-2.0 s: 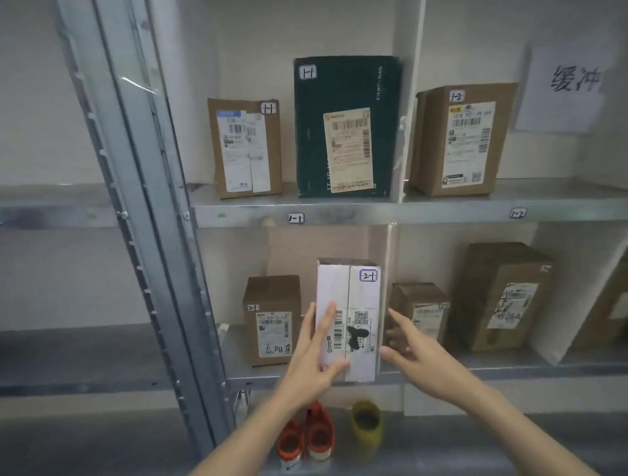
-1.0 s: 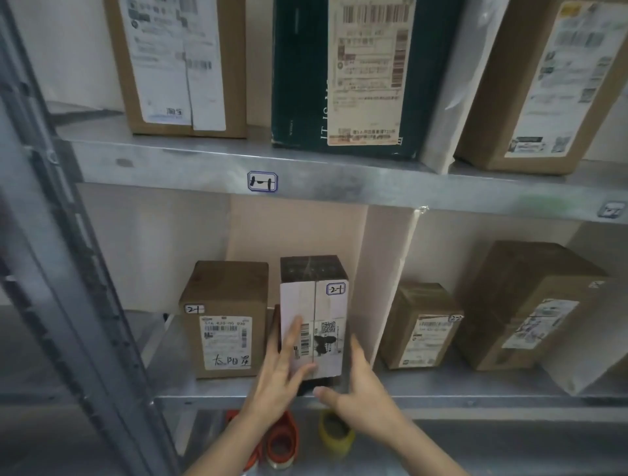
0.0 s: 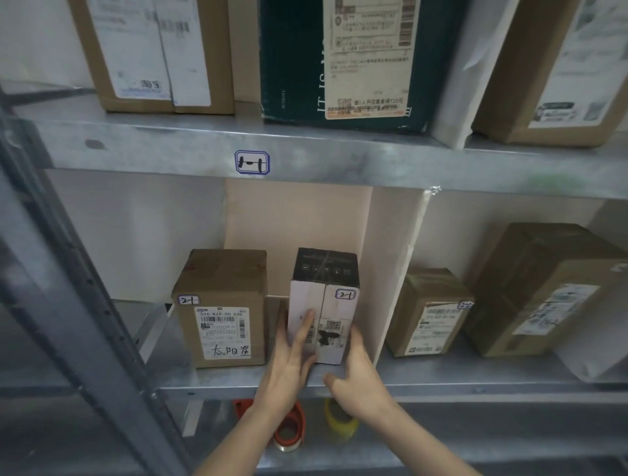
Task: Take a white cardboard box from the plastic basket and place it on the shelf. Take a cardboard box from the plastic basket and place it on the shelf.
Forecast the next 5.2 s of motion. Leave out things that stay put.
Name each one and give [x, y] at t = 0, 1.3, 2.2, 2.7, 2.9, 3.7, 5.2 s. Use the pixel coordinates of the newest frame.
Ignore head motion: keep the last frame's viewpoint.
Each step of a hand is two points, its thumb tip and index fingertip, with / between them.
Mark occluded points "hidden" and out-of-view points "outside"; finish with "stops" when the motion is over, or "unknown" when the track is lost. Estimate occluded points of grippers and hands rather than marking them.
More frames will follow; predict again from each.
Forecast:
white cardboard box with black top: [323, 308] [427, 363] hidden hidden hidden hidden hidden
left hand: [316, 355]/[315, 310] outside unknown
right hand: [324, 376]/[338, 317] outside unknown

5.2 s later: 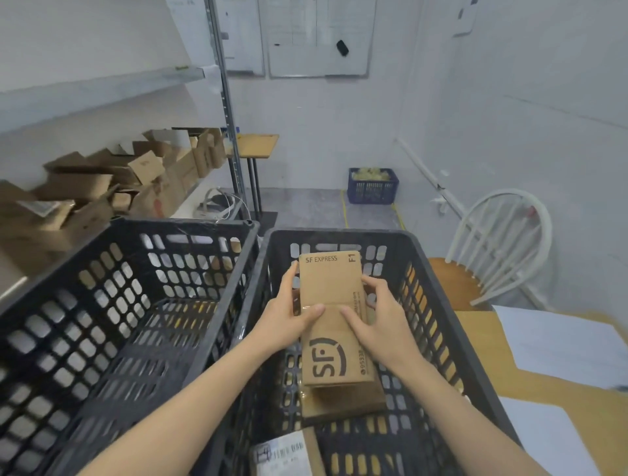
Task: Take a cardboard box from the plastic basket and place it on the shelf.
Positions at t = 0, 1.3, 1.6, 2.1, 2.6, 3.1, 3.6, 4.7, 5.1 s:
brown SF Express cardboard box: [334, 318] [321, 305] [329, 298] [321, 271] [321, 277] [324, 270] [343, 279] [362, 353] [336, 367]
left hand: [326, 305]/[298, 257] [326, 304]/[279, 266] [318, 289]/[287, 261] [325, 288]/[281, 252] [329, 294]/[300, 266] [295, 272]/[312, 276] [312, 279]/[297, 257] [328, 337]/[299, 289] [323, 339]/[296, 285]
right hand: [340, 306]/[357, 277] [349, 307]/[353, 284] [352, 300]/[376, 282] [350, 299]/[357, 264] [332, 317]/[342, 277] [362, 285]/[362, 270] [347, 306]/[392, 269] [358, 321]/[381, 307] [358, 331]/[374, 335]

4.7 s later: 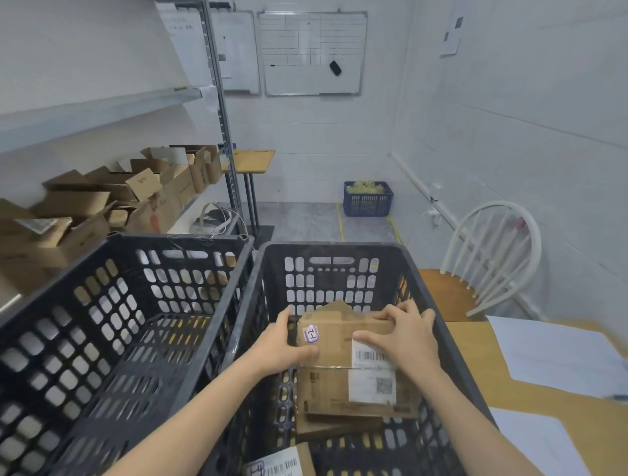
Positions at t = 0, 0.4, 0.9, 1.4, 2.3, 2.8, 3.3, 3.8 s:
brown SF Express cardboard box: [355, 365] [329, 381] [336, 380] [335, 362] [328, 327] [314, 268] [286, 267] [231, 440]
left hand: [321, 349]/[293, 301] [316, 351]/[290, 298] [322, 387]/[325, 325] [332, 397]/[316, 325] [334, 379]/[305, 281] [321, 325]/[281, 211] [302, 343]/[230, 191] outside
right hand: [350, 332]/[373, 319] [350, 343]/[367, 347] [339, 353]/[352, 315] [353, 341]/[375, 317] [344, 330]/[368, 290] [358, 275]/[372, 214] [353, 288]/[375, 203] [439, 463]/[463, 248]

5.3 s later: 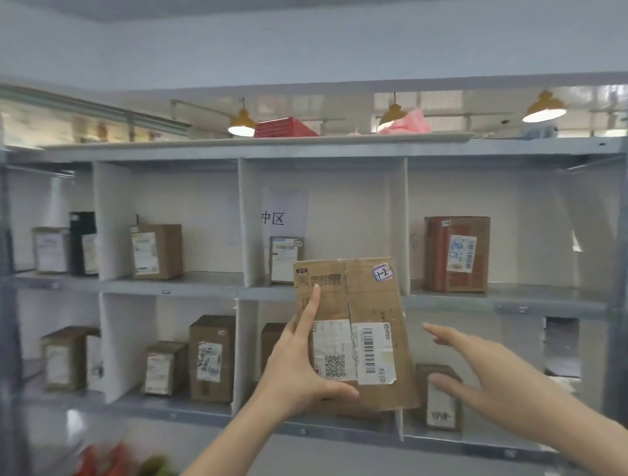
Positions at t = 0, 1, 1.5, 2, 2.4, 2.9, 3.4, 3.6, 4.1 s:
brown SF Express cardboard box: [353, 336] [105, 277] [157, 248] [188, 242] [200, 245] [203, 247] [186, 244] [186, 244] hidden
left hand: [365, 396]/[319, 280] [122, 319]/[90, 240] [168, 280]/[146, 224] [194, 269]/[179, 221] [204, 270]/[192, 225] [206, 272]/[194, 230] [175, 256]/[179, 246] [189, 255]/[195, 244] [288, 284]/[303, 263]
right hand: [424, 374]/[416, 314] [166, 309]/[183, 266] [186, 268]/[207, 235] [203, 259]/[218, 234] [215, 262]/[227, 239] [219, 265]/[231, 245] [203, 257]/[216, 247] [203, 259]/[215, 248] [305, 314]/[328, 290]

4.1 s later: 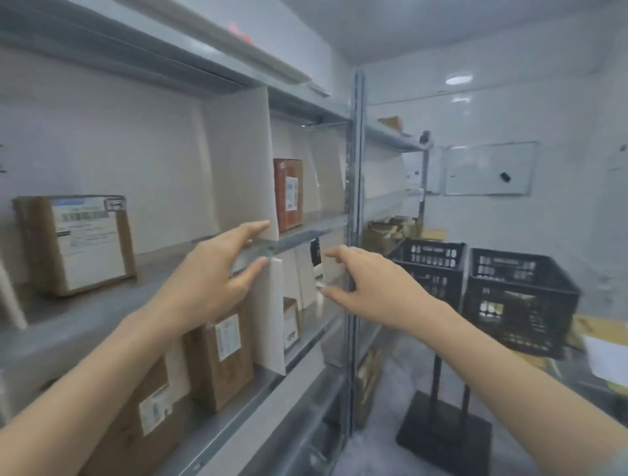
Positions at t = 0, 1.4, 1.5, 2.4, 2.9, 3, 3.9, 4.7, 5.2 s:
small narrow brown cardboard box: hidden [514, 295] [514, 295] [514, 295] [511, 291] [511, 291] [514, 261] [518, 259] [513, 256]
left hand: [268, 258]/[273, 220] [500, 243]/[496, 231] [504, 243]/[501, 231] [515, 271]/[510, 263] [514, 290]/[509, 287] [514, 292]/[508, 288] [520, 268]/[513, 257] [519, 269]/[506, 250] [517, 267]/[507, 251]
right hand: [319, 284]/[320, 245] [547, 249]/[553, 230] [546, 248]/[551, 230] [521, 270]/[520, 261] [519, 290]/[521, 283] [519, 292]/[521, 285] [516, 265]/[524, 258] [516, 264]/[530, 255] [520, 262]/[524, 249]

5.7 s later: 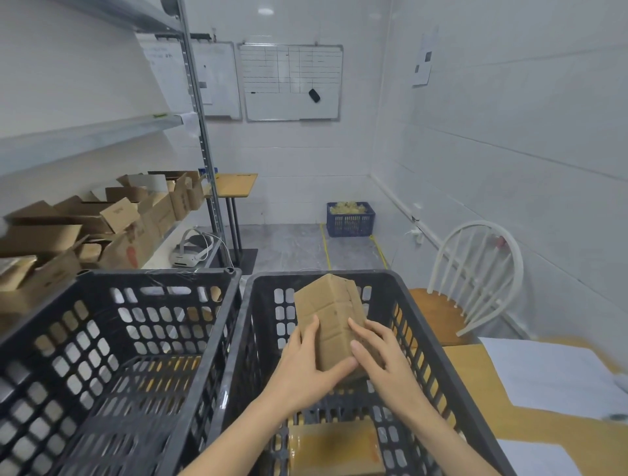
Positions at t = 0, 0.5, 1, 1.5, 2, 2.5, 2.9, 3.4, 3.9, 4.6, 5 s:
small narrow brown cardboard box: [332, 327] [333, 325] [334, 326] [329, 326] [340, 329] [341, 332] [341, 331] [337, 330] [326, 303] [5, 410] hidden
left hand: [358, 357]/[315, 309] [345, 356]/[318, 294] [330, 355]/[328, 297] [351, 354]/[316, 294] [340, 345]/[320, 297] [350, 364]/[328, 303] [352, 372]/[327, 303] [347, 370]/[319, 300] [341, 338]/[298, 262] [121, 425]/outside unknown
right hand: [352, 343]/[346, 320] [346, 354]/[358, 317] [340, 356]/[354, 314] [342, 346]/[349, 312] [342, 351]/[359, 313] [344, 356]/[363, 310] [344, 357]/[364, 305] [339, 359]/[356, 304] [343, 320]/[358, 265] [165, 426]/[183, 240] unknown

